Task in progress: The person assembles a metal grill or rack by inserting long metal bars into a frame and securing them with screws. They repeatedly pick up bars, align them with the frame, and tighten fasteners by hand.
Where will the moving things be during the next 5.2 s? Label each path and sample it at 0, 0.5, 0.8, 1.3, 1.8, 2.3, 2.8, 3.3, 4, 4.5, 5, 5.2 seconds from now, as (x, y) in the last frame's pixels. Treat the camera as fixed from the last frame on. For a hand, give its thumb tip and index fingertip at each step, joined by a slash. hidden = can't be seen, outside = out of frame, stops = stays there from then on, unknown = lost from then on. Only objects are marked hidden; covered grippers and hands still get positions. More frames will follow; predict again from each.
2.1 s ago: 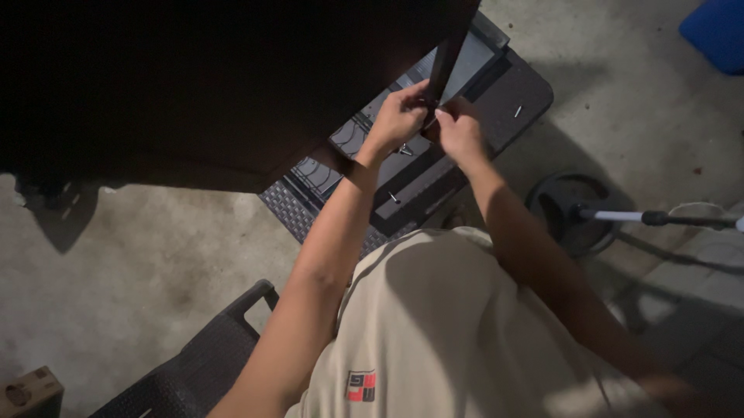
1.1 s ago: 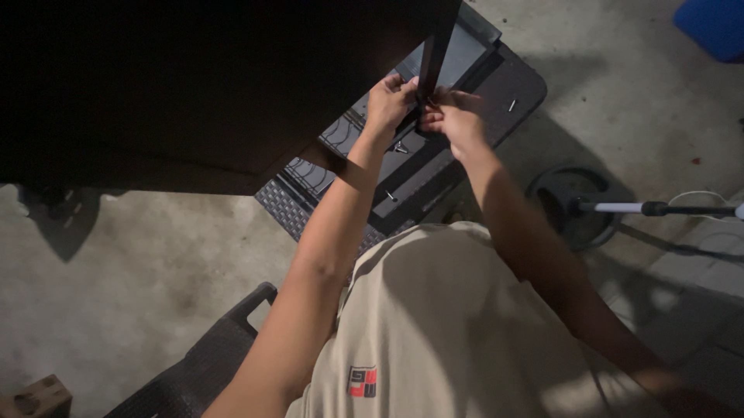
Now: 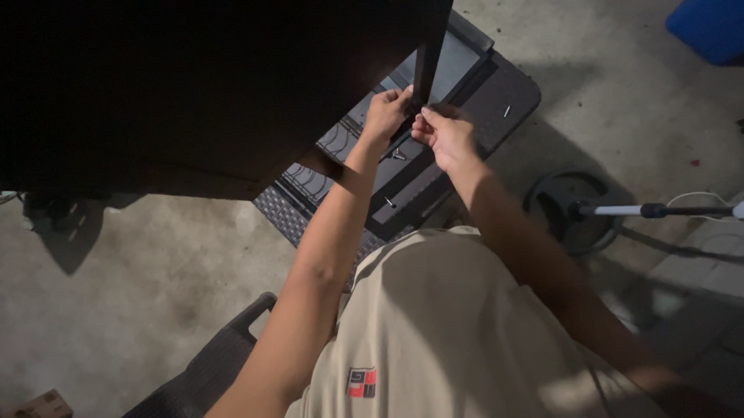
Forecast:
small metal hex key: (423, 110) (427, 109) (426, 111) (415, 118) (429, 109) (427, 116) (420, 111) (436, 127) (430, 113) (425, 113) (427, 110) (420, 121)
right hand: (425, 111)/(422, 113) (436, 101)/(431, 104) (433, 112)/(430, 111) (415, 120)/(415, 114) (440, 98)/(439, 100) (425, 118)/(420, 123) (428, 106)/(423, 102) (436, 117)/(442, 107) (431, 112)/(434, 110) (426, 114)/(431, 114) (428, 111)/(432, 113) (423, 111)/(425, 114)

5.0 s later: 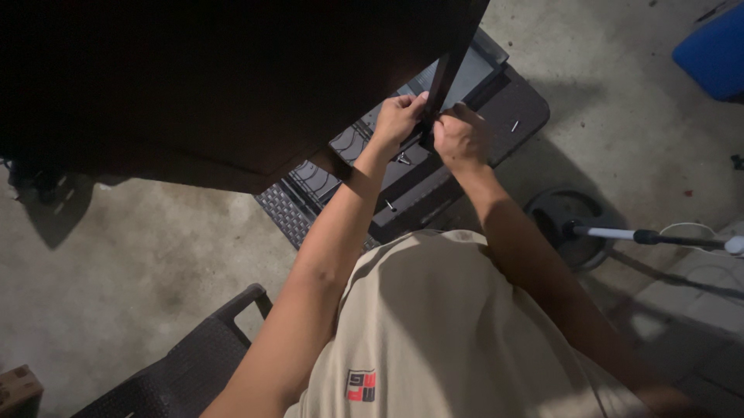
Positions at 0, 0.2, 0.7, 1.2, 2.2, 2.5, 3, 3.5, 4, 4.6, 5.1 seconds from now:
right hand: (439, 119)/(443, 121) (433, 119)/(435, 122) (429, 130)/(430, 118) (448, 107)/(449, 110) (433, 122)/(435, 127) (436, 120)/(437, 125) (437, 119)/(431, 123) (432, 119)/(430, 115) (432, 120)/(435, 120) (437, 115)/(455, 102) (444, 113)/(444, 100)

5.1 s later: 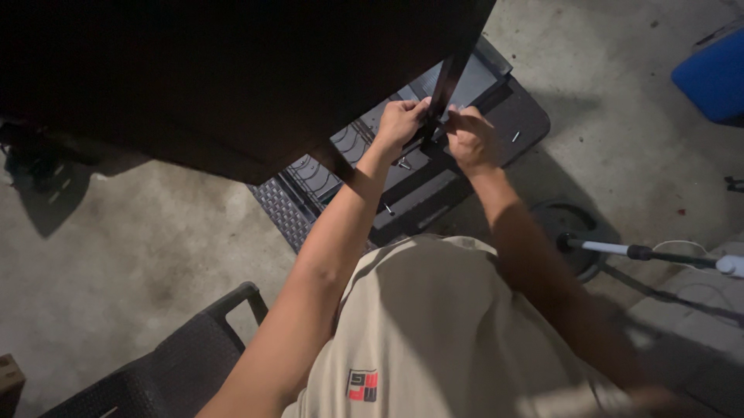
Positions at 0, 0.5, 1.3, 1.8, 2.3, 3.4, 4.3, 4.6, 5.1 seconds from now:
right hand: (449, 119)/(450, 107) (444, 121)/(447, 119) (441, 125)/(440, 130) (443, 125)/(437, 129) (441, 126)/(440, 127) (442, 124)/(441, 120) (438, 122)/(441, 126) (439, 120)/(438, 127) (438, 123)/(433, 126)

